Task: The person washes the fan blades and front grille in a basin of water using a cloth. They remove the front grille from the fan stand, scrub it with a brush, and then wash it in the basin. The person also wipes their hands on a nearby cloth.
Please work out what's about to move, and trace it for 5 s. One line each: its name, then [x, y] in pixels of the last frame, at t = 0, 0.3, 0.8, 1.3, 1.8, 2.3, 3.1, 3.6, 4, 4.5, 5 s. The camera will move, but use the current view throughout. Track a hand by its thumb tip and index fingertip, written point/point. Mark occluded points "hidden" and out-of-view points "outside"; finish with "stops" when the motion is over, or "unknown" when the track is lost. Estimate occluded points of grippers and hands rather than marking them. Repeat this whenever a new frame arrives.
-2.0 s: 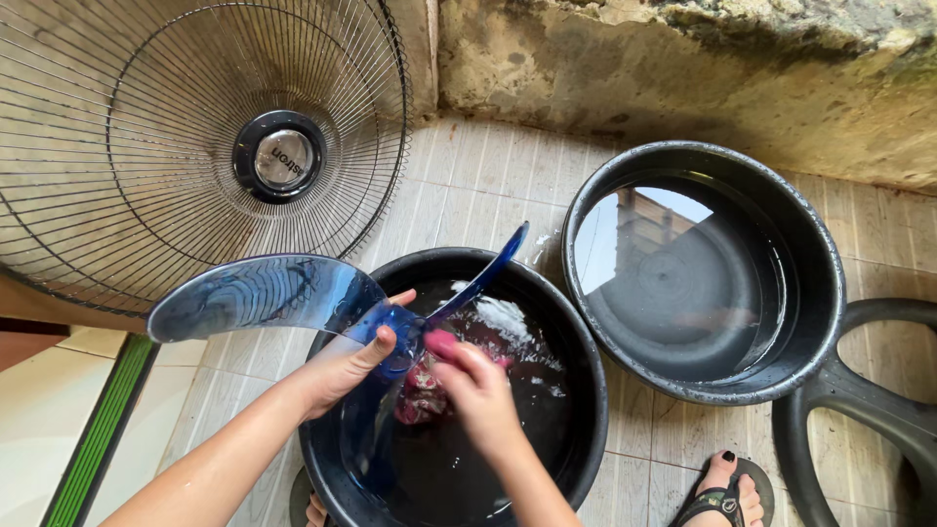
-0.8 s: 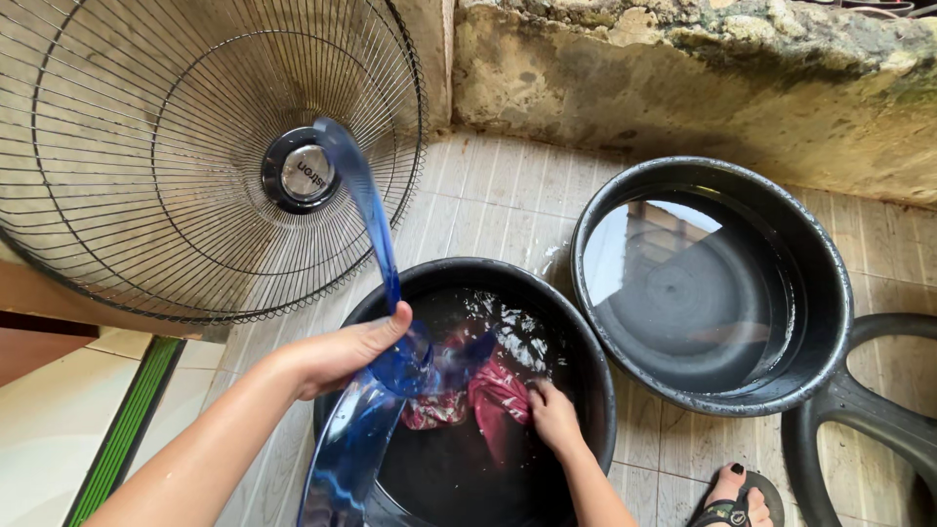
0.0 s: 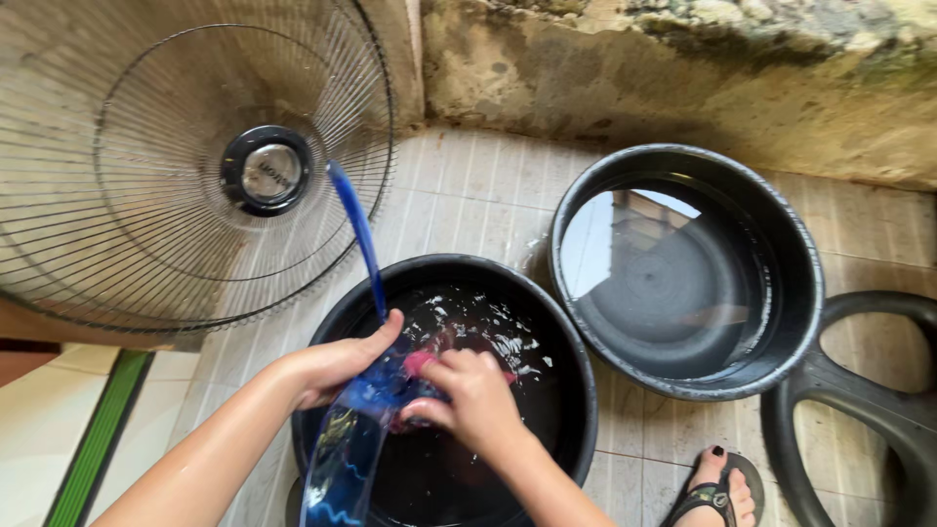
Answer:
blue plastic fan blade: [381, 381] [366, 385] [380, 377] [389, 377] [391, 387] [402, 373] [465, 326] [456, 317] [482, 309] [612, 243] [635, 237]
pink cloth: [427, 372] [462, 378] [483, 379] [432, 389] stops
left hand: [396, 315]/[422, 387] [379, 321]/[400, 391] [394, 318]/[408, 390] [391, 307]/[420, 377] [389, 320]/[423, 358] [394, 312]/[431, 345] [472, 329]/[454, 292] [436, 290]/[434, 278] [447, 348]/[402, 360] [605, 233]/[582, 224] [637, 222]/[611, 210]
right hand: [402, 418]/[414, 373] [465, 367]/[470, 362] [517, 362]/[523, 351] [496, 330]/[481, 325] [512, 358]/[497, 355] [453, 350]/[428, 346] [553, 378]/[497, 333] [518, 358]/[497, 330] [537, 351]/[527, 324] [639, 307]/[632, 285] [709, 288]/[700, 280]

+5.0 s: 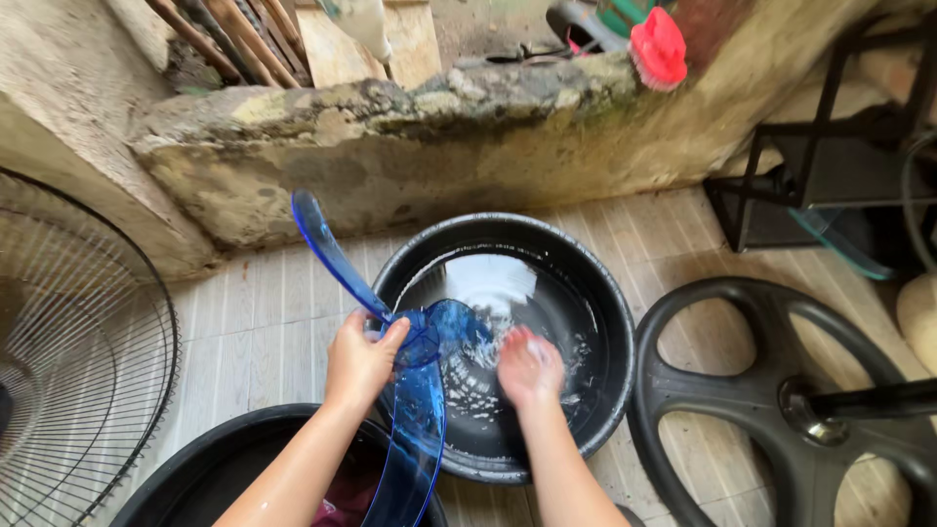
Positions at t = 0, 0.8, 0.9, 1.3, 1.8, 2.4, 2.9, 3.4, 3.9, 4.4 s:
blue plastic fan blade: [414, 337] [408, 286] [416, 285] [423, 258] [446, 282] [461, 292] [484, 285] [509, 270] [452, 266] [432, 285]
left hand: [405, 324]/[383, 315] [403, 289]/[385, 278] [405, 286]/[405, 287] [416, 274]/[413, 262] [443, 295]/[433, 270] [439, 288]/[447, 278] [408, 289]/[461, 276] [480, 328]/[448, 327] [474, 266]/[463, 253] [429, 291]/[420, 282]
right hand: [536, 334]/[525, 329] [531, 330]/[511, 324] [514, 298]/[494, 299] [535, 276]/[515, 284] [495, 264]/[472, 274] [551, 345]/[534, 336] [519, 251]/[518, 256] [512, 233]/[513, 241] [484, 245]/[493, 224] [521, 326]/[508, 328]

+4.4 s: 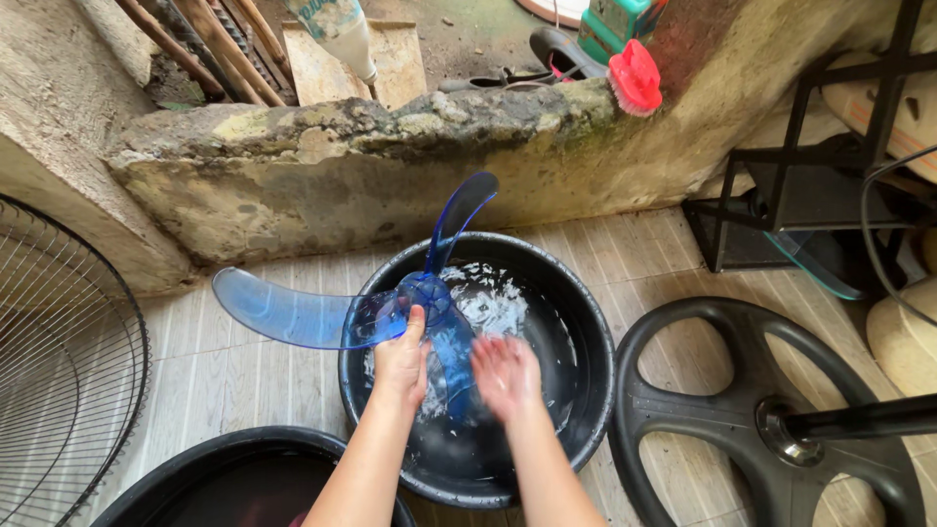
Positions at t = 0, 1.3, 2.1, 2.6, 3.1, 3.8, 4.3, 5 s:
blue plastic fan blade: [422, 302] [476, 298] [423, 326] [435, 337] [444, 342] [482, 319] [475, 331] [457, 334]
left hand: [418, 308]/[409, 298] [509, 322]/[435, 250] [419, 311]/[396, 290] [433, 321]/[411, 297] [457, 326]/[434, 297] [495, 395]/[497, 322] [434, 508]/[407, 431] [446, 421]/[425, 404]
right hand: [511, 343]/[498, 346] [479, 311]/[486, 295] [479, 318]/[456, 325] [525, 354]/[506, 349] [471, 273]/[478, 308] [543, 345]/[534, 350] [505, 412]/[500, 401] [464, 443]/[465, 419]

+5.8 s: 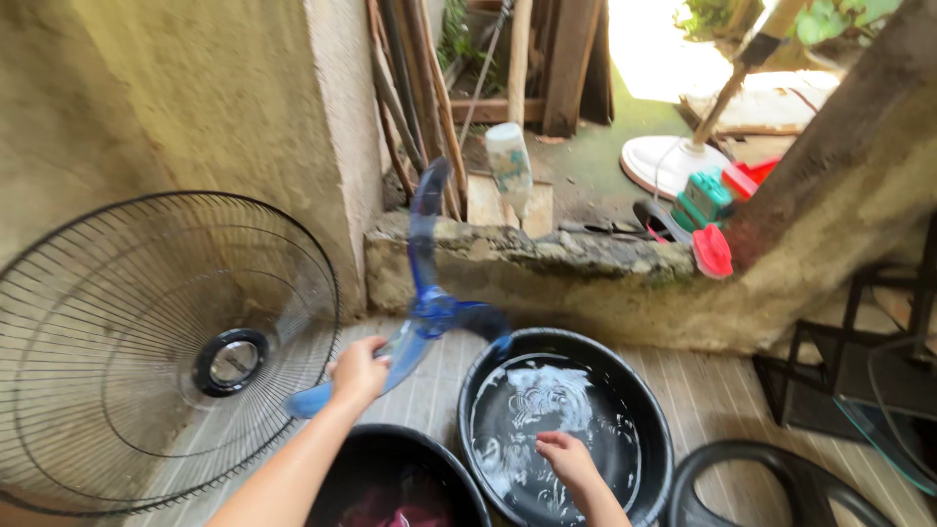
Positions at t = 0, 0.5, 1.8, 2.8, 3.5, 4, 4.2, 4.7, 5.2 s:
blue plastic fan blade: [432, 313] [337, 346] [304, 395] [304, 404] [313, 427] [313, 427] hidden hidden hidden
left hand: [388, 359]/[383, 342] [299, 390]/[298, 378] [272, 430]/[277, 429] [267, 463]/[261, 455] [475, 479]/[483, 460] outside outside outside outside
right hand: [539, 446]/[537, 440] [464, 406]/[463, 404] [413, 399]/[411, 402] [435, 420]/[436, 422] [620, 503]/[616, 472] outside outside outside outside

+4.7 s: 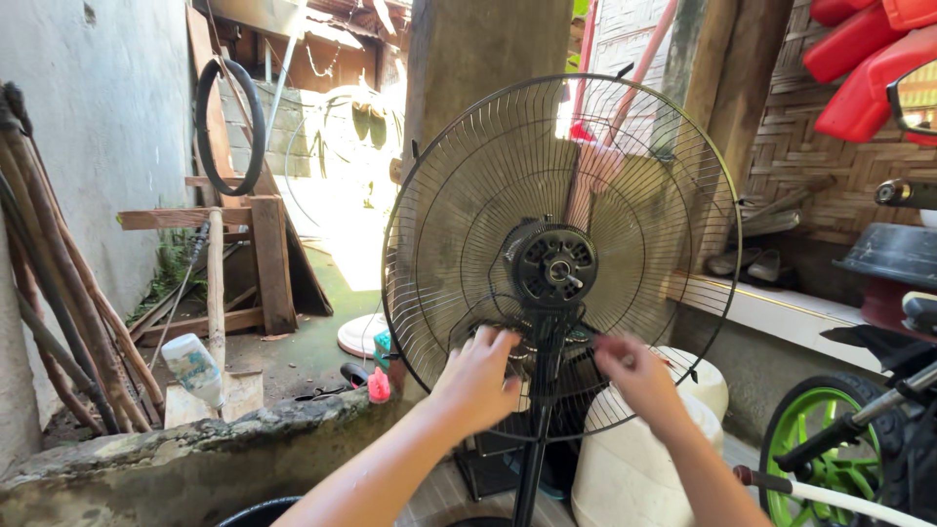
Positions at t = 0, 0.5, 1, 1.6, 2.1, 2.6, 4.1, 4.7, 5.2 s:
black grille locking nut: [559, 271] [567, 263] [570, 263] [570, 270] [574, 276] stops
left hand: [513, 384]/[513, 340] [520, 289]/[537, 238] [536, 298]/[561, 230] [536, 304]/[562, 231] [537, 305]/[562, 232] [521, 326]/[533, 275] [537, 411]/[549, 375] [500, 335]/[504, 291] [458, 304]/[426, 259]
right hand: [596, 357]/[598, 345] [552, 282]/[593, 264] [549, 275]/[602, 269] [559, 285]/[590, 256] [555, 296]/[595, 261] [575, 340]/[598, 309] [645, 451]/[662, 430] [557, 296]/[603, 258] [553, 280]/[596, 259]

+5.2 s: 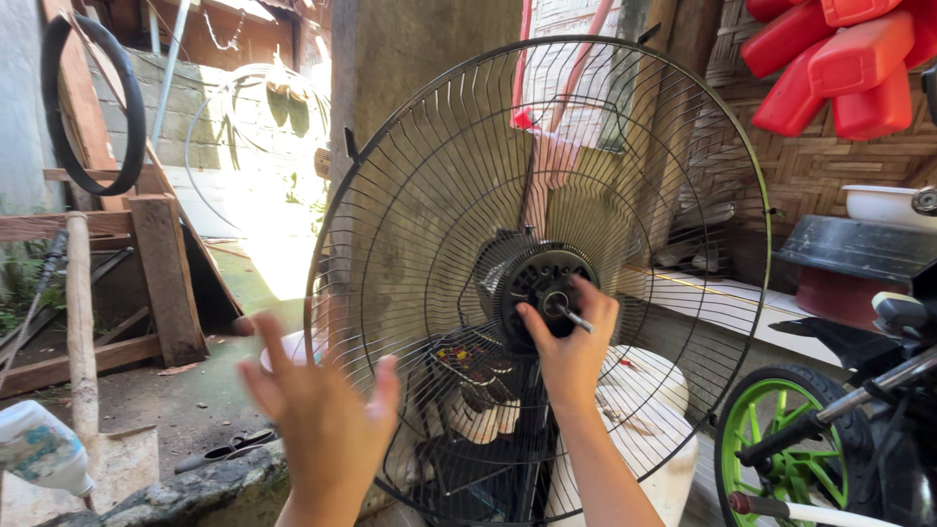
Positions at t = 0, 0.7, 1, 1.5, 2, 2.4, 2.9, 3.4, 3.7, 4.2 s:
left hand: [386, 363]/[326, 304] [339, 340]/[345, 325] [335, 331]/[342, 317] [328, 335]/[335, 320] [336, 340]/[341, 324] stops
right hand: [520, 307]/[577, 275] [541, 324]/[560, 268] [555, 326]/[554, 273] [550, 332]/[563, 246] [550, 320]/[549, 275] [557, 322]/[526, 313] [544, 321]/[556, 283] [566, 305]/[559, 276] [558, 317]/[565, 281] [543, 321]/[559, 260]

